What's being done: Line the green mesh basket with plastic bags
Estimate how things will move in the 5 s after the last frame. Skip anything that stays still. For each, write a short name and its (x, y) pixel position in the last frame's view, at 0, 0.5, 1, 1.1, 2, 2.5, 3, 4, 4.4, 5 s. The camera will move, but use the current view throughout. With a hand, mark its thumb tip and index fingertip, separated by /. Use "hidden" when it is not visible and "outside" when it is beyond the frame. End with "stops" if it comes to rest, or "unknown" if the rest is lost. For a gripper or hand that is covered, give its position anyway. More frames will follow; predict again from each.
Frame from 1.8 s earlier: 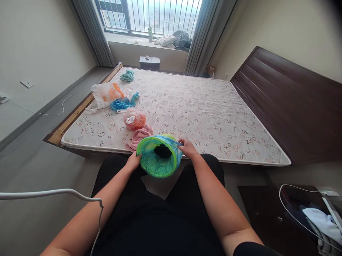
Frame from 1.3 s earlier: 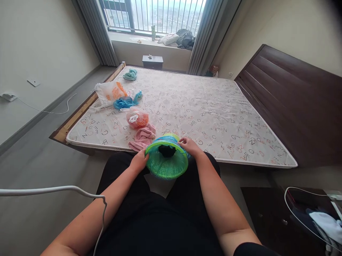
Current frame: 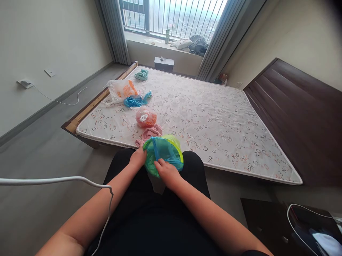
green mesh basket: (165, 154) (171, 141) (176, 136) stops
blue bag with red drawstring: (163, 152) (171, 143) (174, 132) (177, 131) (187, 141) (183, 144) (187, 140) (182, 139) (173, 128) (143, 134)
left hand: (147, 149)/(142, 141) (152, 140)/(148, 137) (142, 105)/(140, 105) (142, 105)/(140, 105) (187, 141)/(177, 111) (181, 141)/(180, 142) (198, 151)/(189, 125) (164, 144)/(170, 136) (152, 123)/(155, 117) (128, 128)/(127, 122)
right hand: (160, 169)/(154, 165) (186, 160)/(187, 162) (227, 131)/(229, 132) (234, 129)/(234, 131) (195, 119)/(191, 123) (221, 110)/(214, 114) (223, 118)/(219, 121) outside outside (274, 140)/(276, 140)

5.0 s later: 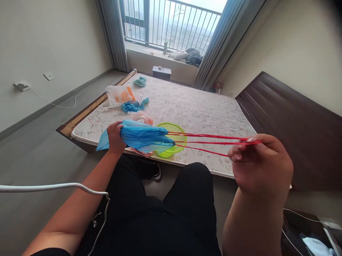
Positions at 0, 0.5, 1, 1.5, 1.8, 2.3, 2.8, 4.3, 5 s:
blue bag with red drawstring: (139, 137) (128, 152) (145, 151) (133, 153) (134, 153) (137, 153) (135, 154) (144, 164) (154, 170)
left hand: (125, 132)/(124, 126) (121, 152)/(123, 146) (139, 164)/(146, 147) (178, 155)/(183, 158) (171, 161)/(178, 149) (185, 172)/(182, 171) (173, 150)/(171, 158) (168, 145)/(168, 150) (174, 159)/(171, 168)
right hand: (249, 143)/(251, 143) (201, 150)/(202, 148) (206, 145)/(205, 144) (191, 145)/(189, 144) (193, 142)/(192, 144) (188, 142)/(188, 144) (197, 141)/(197, 142) (166, 172)/(164, 173) (176, 156)/(173, 158)

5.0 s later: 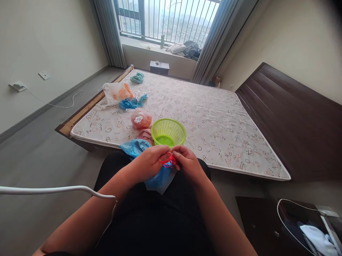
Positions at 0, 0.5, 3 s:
blue bag with red drawstring: (151, 165) (155, 172) (136, 147)
left hand: (171, 154)/(168, 162) (174, 158)/(172, 164) (123, 136)/(116, 131)
right hand: (173, 151)/(171, 152) (174, 146)/(167, 146) (146, 188)/(151, 185)

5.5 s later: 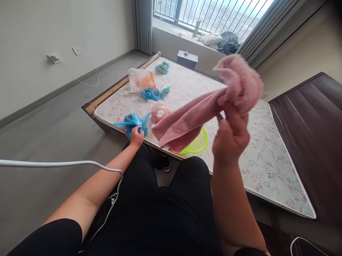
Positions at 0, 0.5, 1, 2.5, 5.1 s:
green mesh basket: (191, 141) (191, 141) (182, 158) (186, 156) (186, 153)
pink cloth: hidden (183, 140) (180, 149) (176, 147) (174, 146)
left hand: (142, 132)/(142, 128) (144, 134)/(145, 131) (169, 154)/(169, 148) (174, 156)/(173, 150) (172, 157)/(172, 153)

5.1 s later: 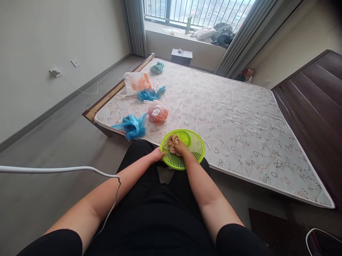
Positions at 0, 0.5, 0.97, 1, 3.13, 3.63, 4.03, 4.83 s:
green mesh basket: (182, 149) (182, 148) hidden hidden (186, 130) stops
pink cloth: (173, 144) (173, 145) (182, 138) (183, 137) (159, 142) (163, 144) (157, 134) (166, 140)
right hand: (175, 144)/(177, 139) (174, 140)/(172, 137) (186, 132)/(179, 129) (187, 131)/(180, 128) (163, 145)/(167, 132) (164, 148)/(168, 140) (172, 154)/(169, 147) (162, 168)/(160, 164)

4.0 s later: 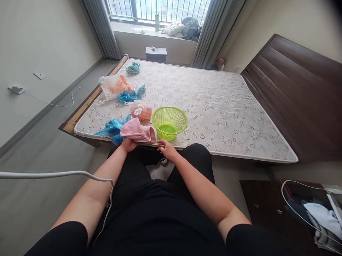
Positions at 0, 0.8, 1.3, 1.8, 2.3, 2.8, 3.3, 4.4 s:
pink cloth: (138, 131) (150, 135) stops
translucent bag with red-orange contents: (141, 112) (141, 112) (141, 112) (141, 113) (143, 115) (154, 152) (161, 154) (162, 160)
left hand: (138, 132)/(142, 130) (149, 144)/(147, 137) (148, 141)/(147, 138) (136, 112)/(136, 111) (137, 109)/(137, 108) (155, 156)/(154, 158) (157, 151)/(156, 145) (159, 154)/(158, 152)
right hand: (160, 149)/(156, 143) (154, 164)/(152, 161) (179, 148)/(176, 144) (200, 149)/(196, 149) (195, 148)/(191, 148) (158, 160)/(160, 144) (163, 152)/(163, 147) (168, 149)/(169, 150)

